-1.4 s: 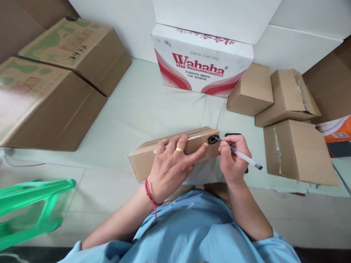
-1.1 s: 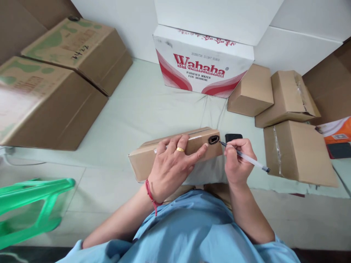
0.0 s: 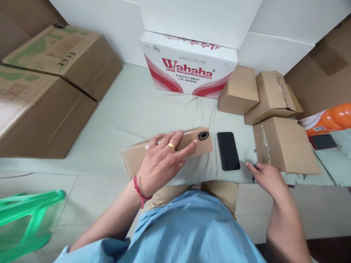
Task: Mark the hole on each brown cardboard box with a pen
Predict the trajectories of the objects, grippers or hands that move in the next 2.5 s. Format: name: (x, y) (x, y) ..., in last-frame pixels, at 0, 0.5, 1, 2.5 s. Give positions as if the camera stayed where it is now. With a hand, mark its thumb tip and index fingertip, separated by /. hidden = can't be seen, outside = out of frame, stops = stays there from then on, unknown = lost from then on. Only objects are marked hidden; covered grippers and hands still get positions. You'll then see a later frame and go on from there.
plain brown cardboard box: (166, 152) (170, 137) (169, 137) (178, 133)
black smartphone: (228, 150) (232, 150) (229, 154) (235, 162)
left hand: (181, 154)/(195, 142) (190, 147)/(197, 137) (190, 147)/(199, 138) (181, 151)/(172, 127)
right hand: (247, 163)/(257, 174) (219, 157)/(235, 151) (223, 156)/(238, 148) (217, 160)/(230, 149)

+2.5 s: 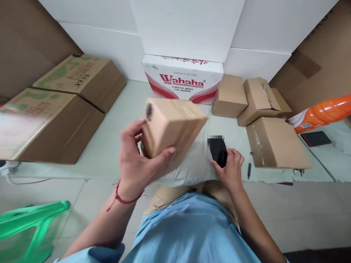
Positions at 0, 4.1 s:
plain brown cardboard box: (173, 133) (245, 80)
green-printed coconut cardboard box: (48, 128) (189, 140)
left hand: (177, 150)/(168, 128) (165, 156)/(165, 136)
right hand: (214, 160)/(226, 150) (214, 150)/(202, 146)

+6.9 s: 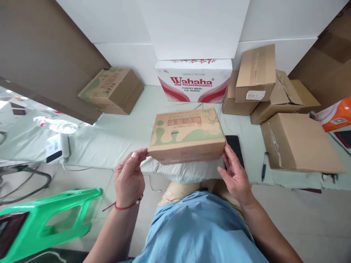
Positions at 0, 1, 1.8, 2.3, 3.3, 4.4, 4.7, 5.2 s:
black pen with clear barrel: (264, 167) (264, 167) (264, 167) (264, 167) (291, 162) (275, 111) (273, 111) (258, 119)
green-printed coconut cardboard box: (187, 136) (185, 138) (185, 139) (183, 135) (204, 117) (201, 112) stops
left hand: (137, 152)/(144, 152) (145, 179)/(132, 152) (123, 160)/(142, 150) (170, 193)/(166, 159) (213, 147)/(227, 130) (214, 137)/(223, 128) (212, 134)/(221, 127) (211, 135)/(219, 128)
right hand: (219, 167)/(226, 147) (235, 157)/(231, 155) (219, 157)/(220, 157) (214, 147)/(210, 153) (283, 161)/(282, 163) (278, 113)/(267, 123) (245, 125)/(241, 127) (232, 135)/(228, 136)

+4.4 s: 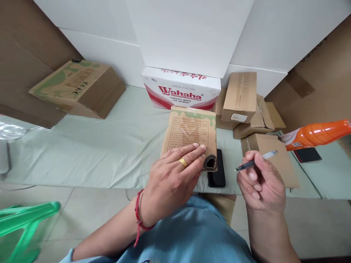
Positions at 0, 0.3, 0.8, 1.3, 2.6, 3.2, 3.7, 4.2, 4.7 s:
black pen with clear barrel: (256, 161) (253, 167) (238, 176) (251, 175) (244, 165) (244, 175) stops
black smartphone: (217, 169) (217, 169) (217, 169) (217, 169) (217, 169) (216, 164) (222, 175) (224, 193) (228, 204)
green-printed coconut cardboard box: (190, 140) (190, 140) (188, 141) (188, 142) (188, 142) (192, 141) (189, 143) (187, 149) (188, 151)
left hand: (201, 167)/(210, 161) (200, 166)/(208, 159) (199, 166)/(207, 160) (198, 167)/(207, 160) (200, 167)/(207, 160) (201, 167)/(209, 160) (199, 170)/(208, 162) (199, 176)/(206, 166) (198, 176)/(206, 163)
right hand: (257, 154)/(248, 160) (231, 162)/(226, 162) (218, 169)/(215, 170) (229, 165)/(227, 164) (233, 163)/(242, 176) (208, 171)/(221, 166) (216, 181)/(225, 173) (206, 221)/(241, 195) (211, 231)/(250, 207)

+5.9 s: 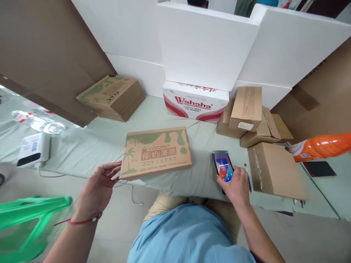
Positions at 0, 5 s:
green-printed coconut cardboard box: (156, 153) (141, 145)
left hand: (104, 161)/(118, 165) (129, 140)/(126, 133)
right hand: (218, 171)/(231, 166) (211, 189)/(206, 190)

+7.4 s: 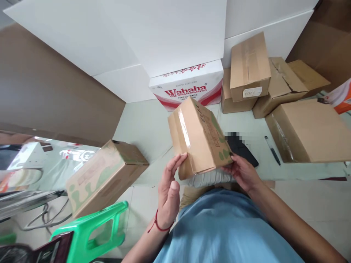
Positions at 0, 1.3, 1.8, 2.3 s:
green-printed coconut cardboard box with handwritten number: (199, 139) (186, 144) (152, 165) (185, 152)
left hand: (171, 181)/(178, 157) (177, 177)/(170, 165) unknown
right hand: (229, 155)/(226, 154) (226, 164)/(218, 149) (215, 194)/(207, 167) (213, 181)/(205, 157)

